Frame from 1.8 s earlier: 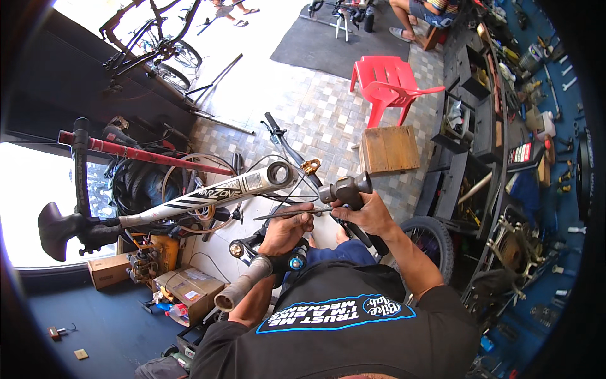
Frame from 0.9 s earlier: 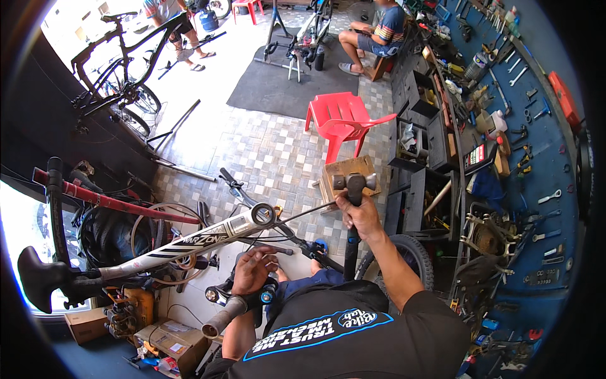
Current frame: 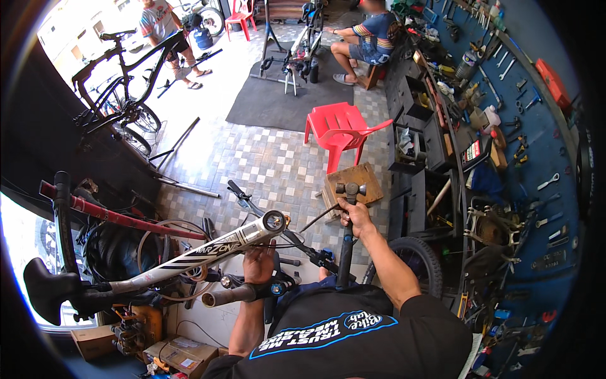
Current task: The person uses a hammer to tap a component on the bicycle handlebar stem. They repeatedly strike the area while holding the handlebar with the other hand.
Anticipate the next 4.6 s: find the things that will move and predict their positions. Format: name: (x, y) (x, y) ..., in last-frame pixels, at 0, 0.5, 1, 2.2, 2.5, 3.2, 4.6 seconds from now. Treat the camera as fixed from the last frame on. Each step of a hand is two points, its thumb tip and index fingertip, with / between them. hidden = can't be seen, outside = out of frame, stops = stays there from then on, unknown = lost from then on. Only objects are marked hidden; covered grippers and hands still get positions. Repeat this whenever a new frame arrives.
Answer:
hammer with black and blue handle: (349, 220) (340, 226) (331, 231) (331, 236) (331, 237) (322, 247) (303, 255)
thin metal punch rod: (318, 218) (312, 217) (302, 222) (303, 222) (303, 223) (298, 233) (277, 232)
suspension fork with blue cap: (256, 288) (254, 280) (253, 278) (253, 275) (253, 275) (256, 277) (259, 275)
left hand: (260, 248)/(255, 235) (259, 236)/(259, 226) (256, 235)/(262, 225) (273, 237)/(275, 229) (273, 236)/(274, 229) (280, 244)/(280, 234) (282, 239)/(284, 230)
right hand: (341, 199)/(342, 205) (331, 203)/(332, 206) (320, 212)/(321, 214) (322, 217)/(321, 219) (322, 217)/(321, 220) (313, 227)/(313, 231) (286, 234)/(285, 239)

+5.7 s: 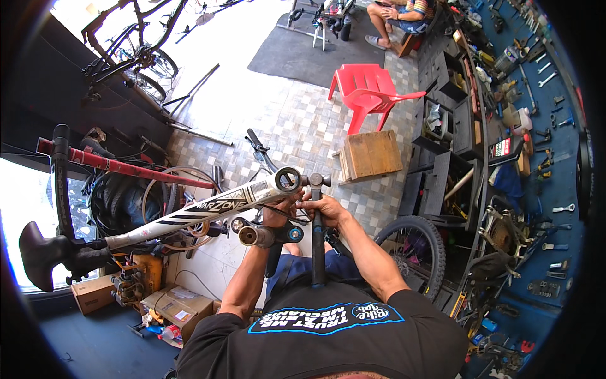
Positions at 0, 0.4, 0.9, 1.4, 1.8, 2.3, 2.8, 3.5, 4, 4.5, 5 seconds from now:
hammer with black and blue handle: (317, 218) (311, 223) (334, 221) (361, 214) (359, 222) (343, 241) (329, 233) (347, 212) (348, 222) (343, 232) (342, 232)
black handlebar with gold stem: (287, 188) (286, 186) (296, 204) (309, 201) (306, 211) (302, 210) (301, 211) (299, 204) (302, 211) (298, 213) (295, 213)
left hand: (297, 195)/(298, 190) (295, 198)/(298, 192) (288, 197)/(296, 193) (282, 194)/(289, 193) (282, 194)/(292, 192) (282, 194)/(291, 189) (281, 193)/(291, 190) (278, 196)/(285, 196) (279, 197)/(287, 204) (279, 197)/(287, 199) (282, 197)/(289, 193)
right hand: (303, 203)/(305, 201) (299, 208)/(303, 207) (332, 196)/(326, 199) (348, 193)/(346, 190) (337, 209)/(346, 209) (327, 228)/(334, 232) (311, 223)/(317, 227) (329, 201)/(332, 202) (336, 219)/(339, 210) (331, 230)/(336, 225) (327, 231)/(334, 230)

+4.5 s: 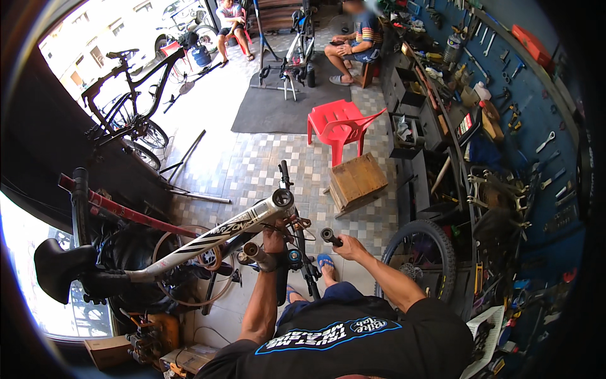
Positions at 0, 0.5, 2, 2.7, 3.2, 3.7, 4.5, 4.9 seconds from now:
hammer with black and blue handle: (345, 246) (344, 246) (314, 241) (316, 241) (315, 246) (316, 247) (316, 245) (316, 240)
left hand: (278, 219)/(286, 222) (281, 218)/(287, 216) (290, 220)/(292, 215) stops
right hand: (334, 247)/(337, 243) (330, 248)/(336, 247) (297, 231)/(294, 220) (296, 235)/(296, 229) (296, 233)/(297, 232) (297, 232)/(296, 234) (299, 229)/(297, 233) (302, 226)/(300, 230)

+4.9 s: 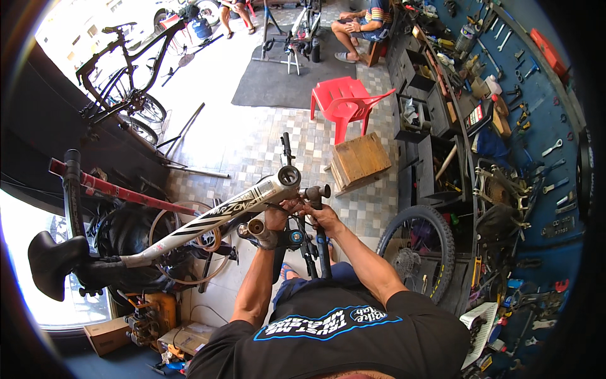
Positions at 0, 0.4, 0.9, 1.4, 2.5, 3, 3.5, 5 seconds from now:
hammer with black and blue handle: (319, 222) (318, 221) (324, 218) (321, 220) (356, 239) (364, 244) (355, 260) (333, 256)
right hand: (305, 206)/(302, 211) (304, 207)/(305, 211) (306, 206)/(306, 208) (302, 210)/(302, 208) (346, 213)/(342, 220) (348, 232)/(351, 236) (342, 247)/(345, 252) (318, 240)/(320, 240)

